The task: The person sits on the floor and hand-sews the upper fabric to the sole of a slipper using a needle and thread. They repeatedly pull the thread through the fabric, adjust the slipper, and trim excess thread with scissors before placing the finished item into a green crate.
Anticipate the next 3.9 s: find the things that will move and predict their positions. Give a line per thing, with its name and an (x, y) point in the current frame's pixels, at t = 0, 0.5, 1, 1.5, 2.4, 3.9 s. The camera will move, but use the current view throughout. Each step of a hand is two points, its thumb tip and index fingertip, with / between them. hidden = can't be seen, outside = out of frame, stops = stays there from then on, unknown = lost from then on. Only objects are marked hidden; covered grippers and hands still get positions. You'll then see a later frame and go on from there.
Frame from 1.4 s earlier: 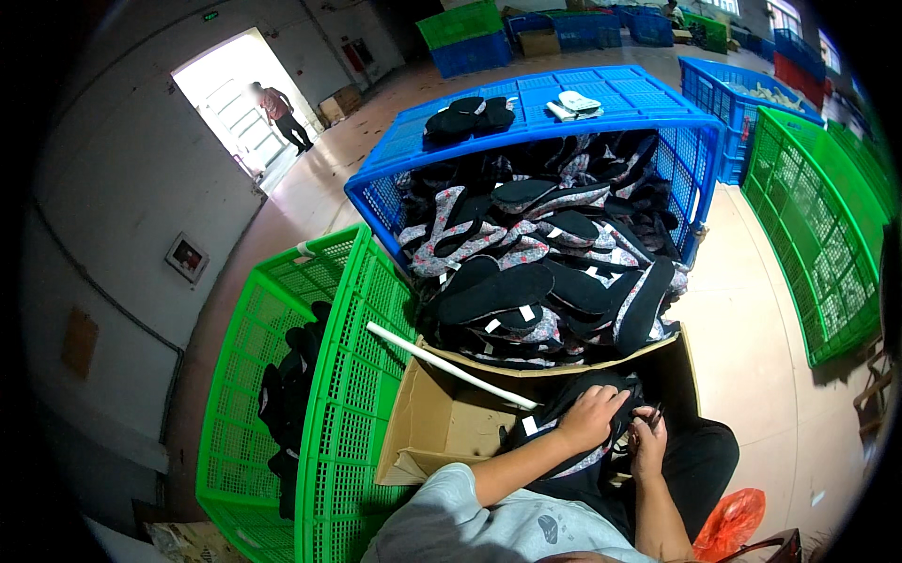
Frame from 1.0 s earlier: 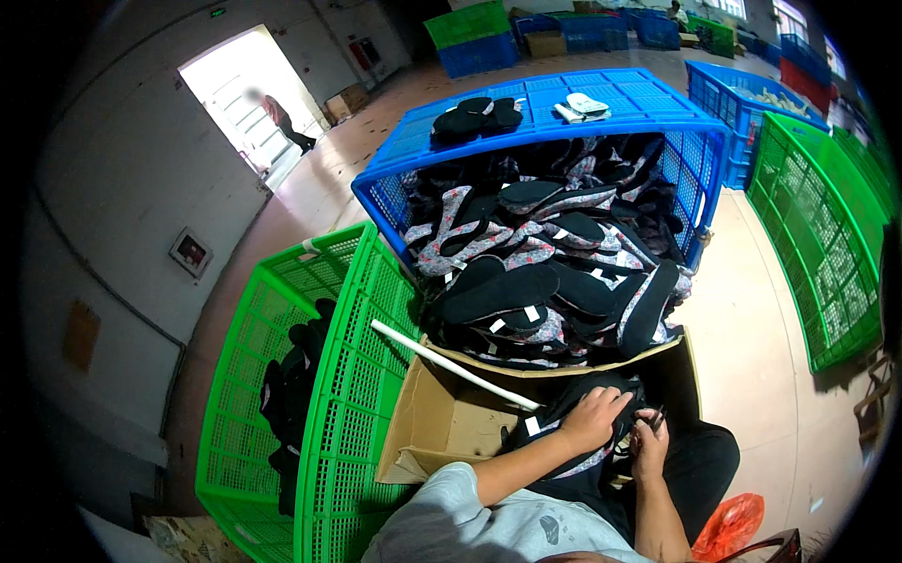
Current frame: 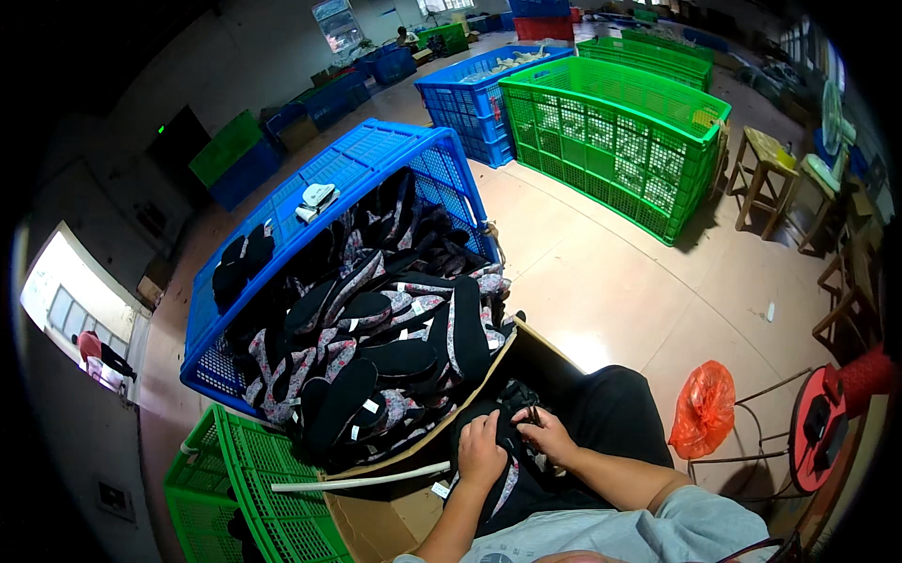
left hand: (492, 442)/(496, 413) (496, 443)/(502, 413) (493, 442)/(498, 414) (493, 442)/(498, 413) (499, 439)/(502, 410) (484, 447)/(477, 436)

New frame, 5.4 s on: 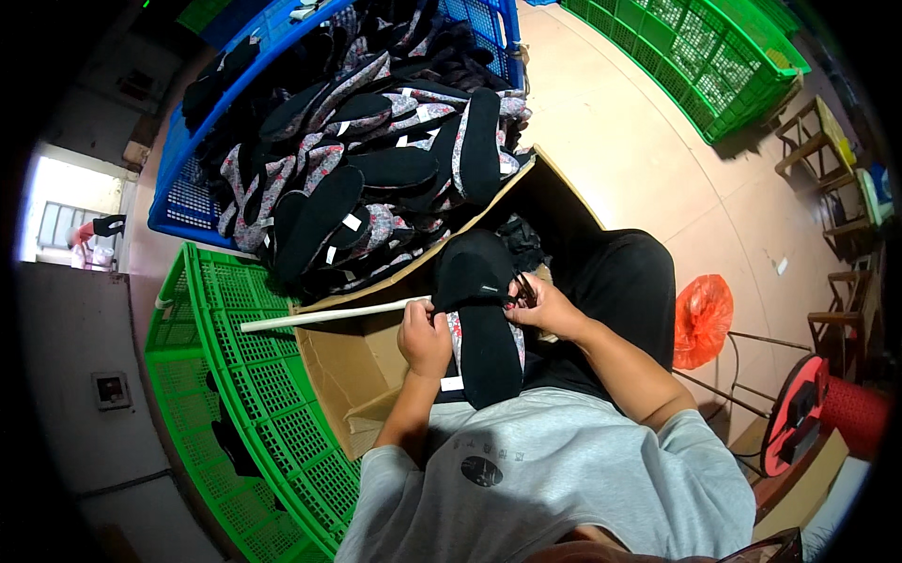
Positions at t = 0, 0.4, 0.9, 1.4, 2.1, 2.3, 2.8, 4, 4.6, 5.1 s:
black slipper with floral lining: (482, 331) (479, 327) (485, 321) (489, 316) (495, 315) (493, 317) (500, 315) (504, 309) stops
small black scissors: (526, 291) (522, 293) (530, 287) (526, 280) (538, 275) (536, 274) (543, 277) stops
left hand: (437, 313)/(430, 309) (432, 323)/(424, 320) (435, 313)/(429, 304) (445, 325)/(445, 330) (435, 323)/(436, 324) (432, 333)/(428, 340) (433, 327)/(431, 326) stops
right hand: (506, 315)/(513, 300) (504, 318)/(517, 304) (515, 301)/(528, 295) (513, 296)/(523, 292) (524, 293)/(530, 287) (522, 295)/(524, 285) (528, 294)/(526, 281) stops

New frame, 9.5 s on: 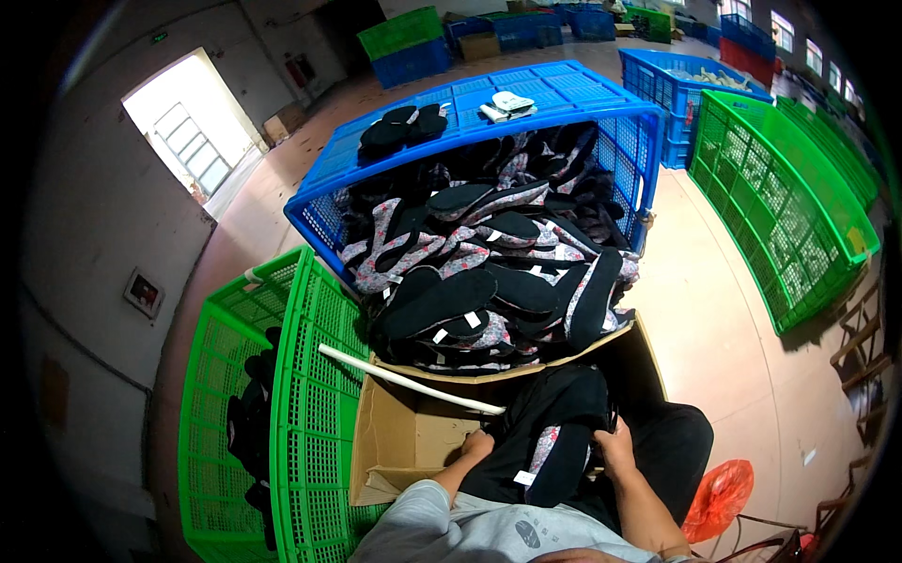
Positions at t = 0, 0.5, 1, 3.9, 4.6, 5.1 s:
black slipper with floral lining: (568, 438) (564, 435) (570, 409) (564, 406) (556, 439) (555, 439)
left hand: (488, 434)/(485, 437) (482, 369)/(490, 360) unknown

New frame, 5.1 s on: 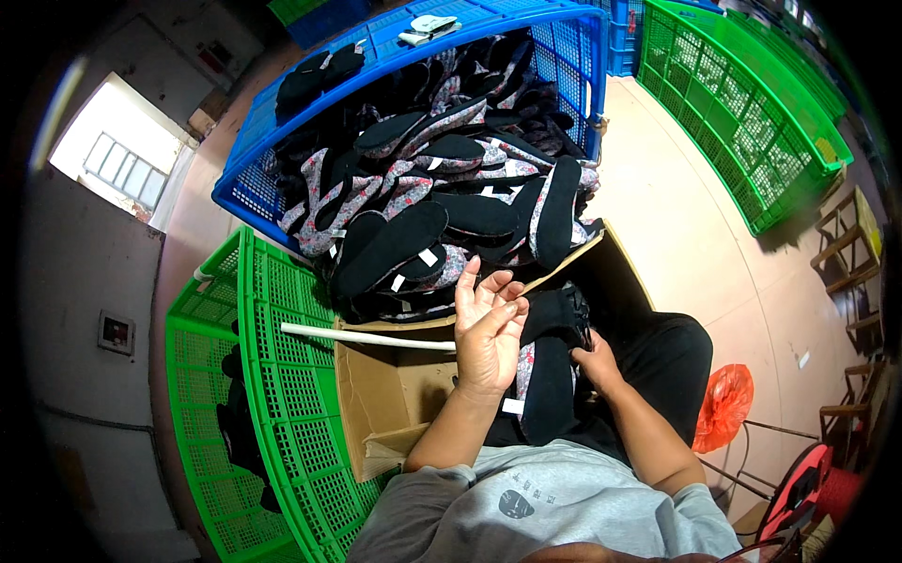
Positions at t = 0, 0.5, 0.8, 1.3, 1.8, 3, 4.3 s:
left hand: (512, 305)/(478, 260) (514, 311)/(474, 261) (514, 311)/(472, 262) (504, 305)/(467, 265) (491, 324)/(480, 302) (530, 342)/(524, 327) (486, 347)/(484, 344)
right hand: (572, 352)/(571, 344) (571, 352)/(572, 344) (571, 353)/(573, 346) (571, 352)/(574, 346) (570, 350)/(579, 349) (556, 362)/(564, 345) (557, 360)/(565, 340)

